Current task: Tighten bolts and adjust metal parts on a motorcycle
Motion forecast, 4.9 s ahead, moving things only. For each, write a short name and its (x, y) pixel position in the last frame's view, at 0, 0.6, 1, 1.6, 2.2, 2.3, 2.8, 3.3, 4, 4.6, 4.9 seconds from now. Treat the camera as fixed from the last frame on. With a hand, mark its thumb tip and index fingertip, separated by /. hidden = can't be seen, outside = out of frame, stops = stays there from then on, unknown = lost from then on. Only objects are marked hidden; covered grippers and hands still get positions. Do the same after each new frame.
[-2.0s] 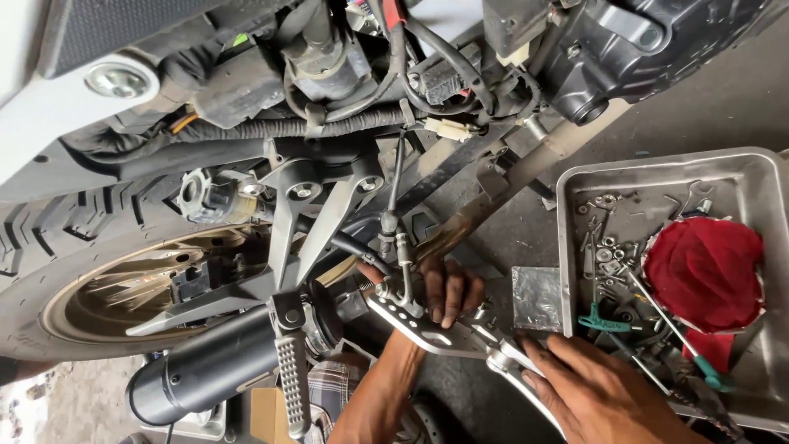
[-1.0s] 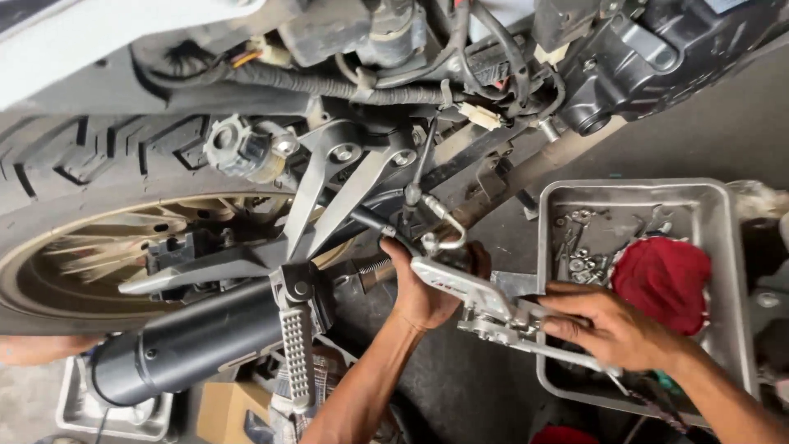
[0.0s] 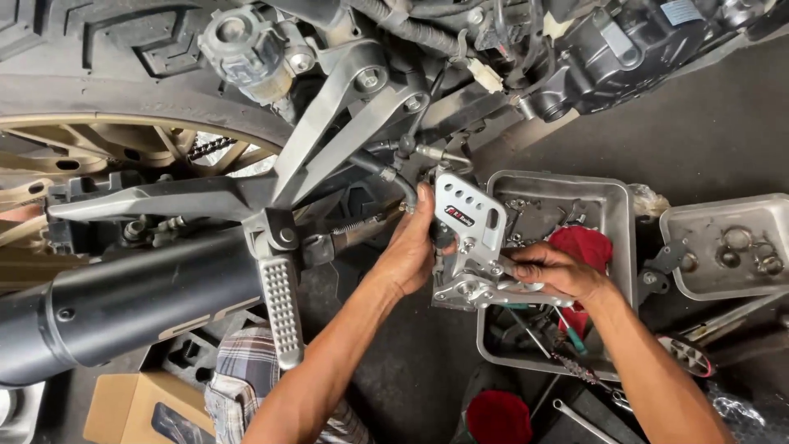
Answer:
left hand: (426, 182)/(455, 208) (425, 182)/(459, 205) (425, 180)/(459, 204) (437, 191)/(466, 218) (436, 193)/(458, 210) (433, 195)/(460, 210) (483, 247)/(469, 216) (478, 263)/(473, 227) (466, 269)/(466, 255) (463, 268)/(460, 253) (458, 266)/(462, 258)
right hand: (510, 271)/(511, 283) (512, 270)/(516, 281) (515, 270)/(511, 277) (502, 260)/(494, 263) (479, 261)/(477, 245) (479, 258)/(478, 240) (488, 249)/(481, 240) (484, 252)/(478, 242) (485, 252)/(475, 232) (489, 246)/(474, 239) (488, 239)/(473, 238)

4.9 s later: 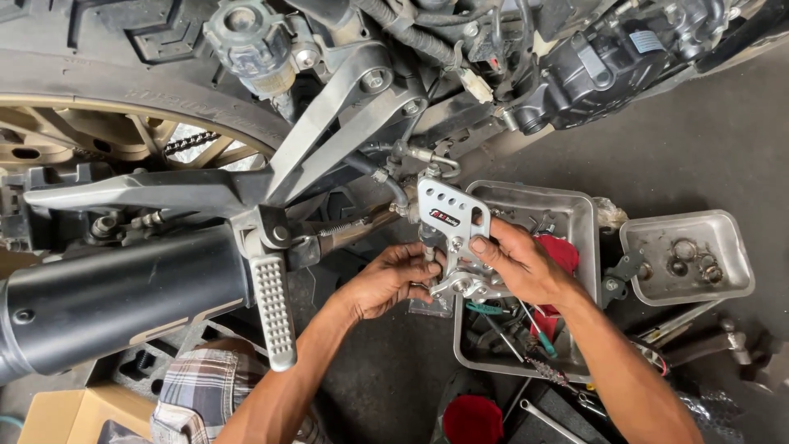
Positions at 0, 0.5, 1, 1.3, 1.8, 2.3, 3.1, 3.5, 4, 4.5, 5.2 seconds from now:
left hand: (441, 269)/(444, 261) (441, 273)/(444, 262) (439, 274)/(440, 262) (439, 274)/(440, 261) (435, 278)/(434, 265) (436, 278)/(434, 265) (437, 278)/(437, 263) (436, 275)/(443, 262) (424, 278)/(440, 259) (443, 295)/(442, 257) (431, 251)/(428, 235)
right hand: (472, 242)/(457, 241) (469, 247)/(457, 248) (471, 248)/(459, 248) (469, 244)/(457, 245) (466, 243)/(451, 235) (466, 246)/(449, 232) (468, 244)/(451, 235) (470, 238)/(451, 234) (468, 231)/(453, 228) (464, 233)/(452, 233) (466, 236)/(453, 220)

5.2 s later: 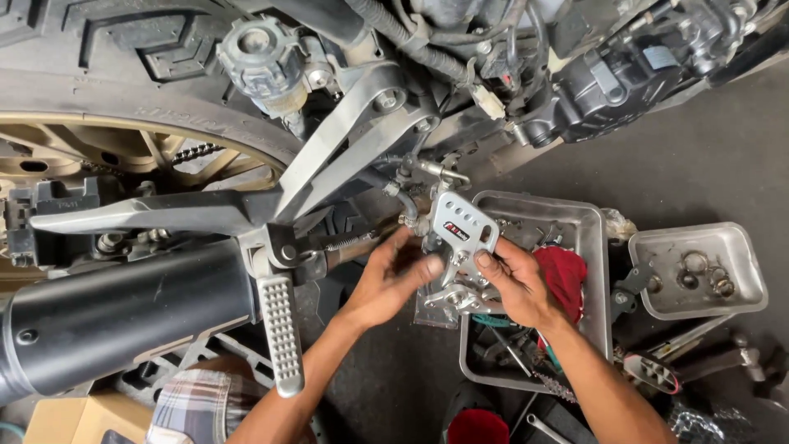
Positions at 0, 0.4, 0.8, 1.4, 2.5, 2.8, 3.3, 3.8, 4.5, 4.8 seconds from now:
left hand: (439, 266)/(436, 249) (434, 232)/(449, 237) (431, 229)/(445, 237) (428, 231)/(440, 242) (431, 227)/(442, 241) (475, 270)/(463, 238) (489, 262)/(473, 242) (441, 229)/(445, 238) (425, 235)/(438, 262) (425, 236)/(438, 262)
right hand: (476, 252)/(462, 235) (479, 253)/(463, 236) (481, 256)/(461, 246) (478, 256)/(459, 250) (480, 255)/(462, 253) (481, 256)/(464, 245) (477, 253)/(461, 250) (475, 252)/(474, 261) stops

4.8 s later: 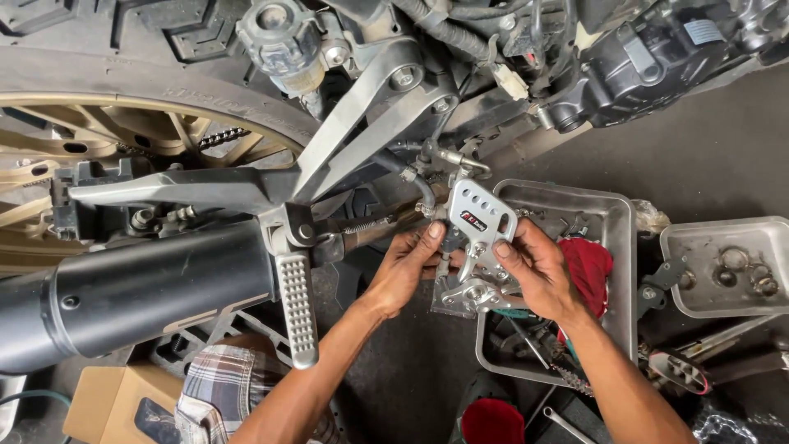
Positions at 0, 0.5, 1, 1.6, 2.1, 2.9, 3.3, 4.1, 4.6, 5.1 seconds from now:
left hand: (442, 223)/(455, 250) (447, 232)/(462, 228) (448, 231)/(461, 237) (449, 231)/(465, 238) (497, 261)/(478, 243) (500, 267)/(480, 246) (468, 223)/(470, 243) (464, 228)/(470, 244) (456, 191)/(459, 172) (453, 192)/(457, 182)

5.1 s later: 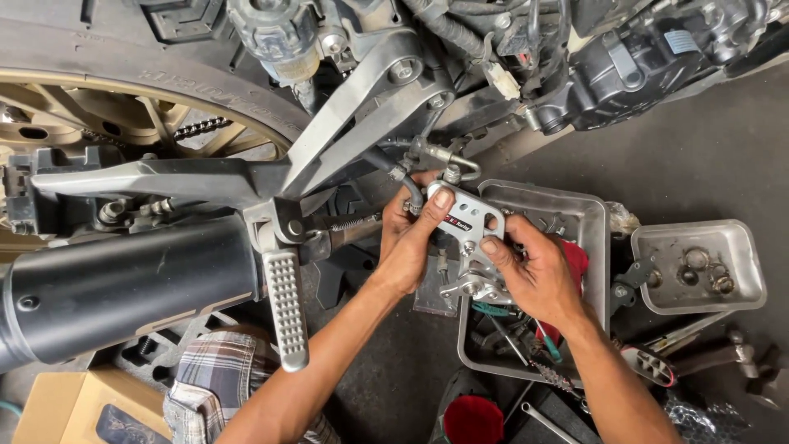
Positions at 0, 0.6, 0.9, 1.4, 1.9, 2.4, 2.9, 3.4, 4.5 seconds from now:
silver rearset footpeg assembly with heel plate: (469, 241) (463, 242) (464, 243) (462, 239) (468, 228) (461, 227) (466, 246) (471, 249) (493, 229)
long T-handle hex wrench with teal grip: (545, 337) (545, 337) (545, 337) (545, 337) (545, 337) (545, 337) (545, 337) (545, 337) (649, 361)
left hand: (446, 190)/(448, 180) (444, 190)/(445, 184) (447, 193)/(446, 183) (455, 257)/(445, 231) (447, 259)/(432, 211) (456, 258)/(452, 221) (459, 258)/(452, 234) (476, 256)/(469, 233) (489, 243)/(472, 229)
right hand: (482, 242)/(482, 241) (480, 246)/(480, 242) (479, 244)/(480, 247) (484, 237)/(479, 236) (461, 248)/(482, 255) (449, 250)/(472, 255) (569, 238)/(566, 233) (547, 244)/(552, 232) (660, 375)/(649, 357)

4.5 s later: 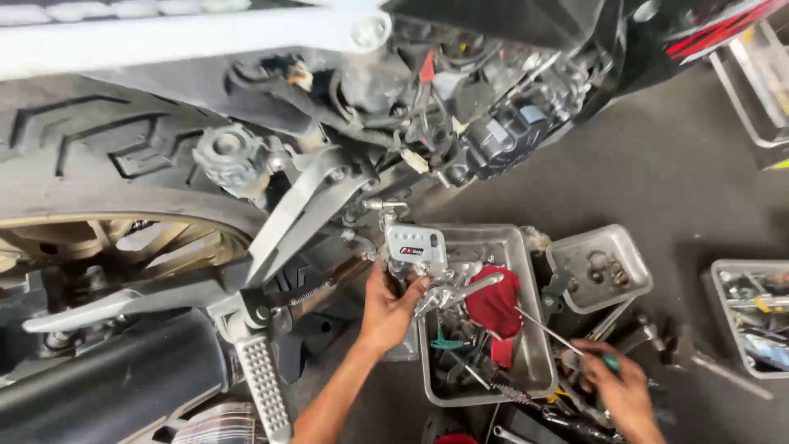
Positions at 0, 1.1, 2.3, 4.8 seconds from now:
silver rearset footpeg assembly with heel plate: (425, 268) (428, 245) (425, 279) (414, 243)
long T-handle hex wrench with teal grip: (577, 350) (511, 334) (501, 385) (510, 304)
left hand: (425, 280)/(409, 270) (427, 264)/(415, 242) (424, 281)/(410, 261) (450, 254)/(433, 238)
right hand: (585, 360)/(574, 347) (514, 355)/(497, 328) (491, 388)/(466, 367) (517, 335)/(493, 309)

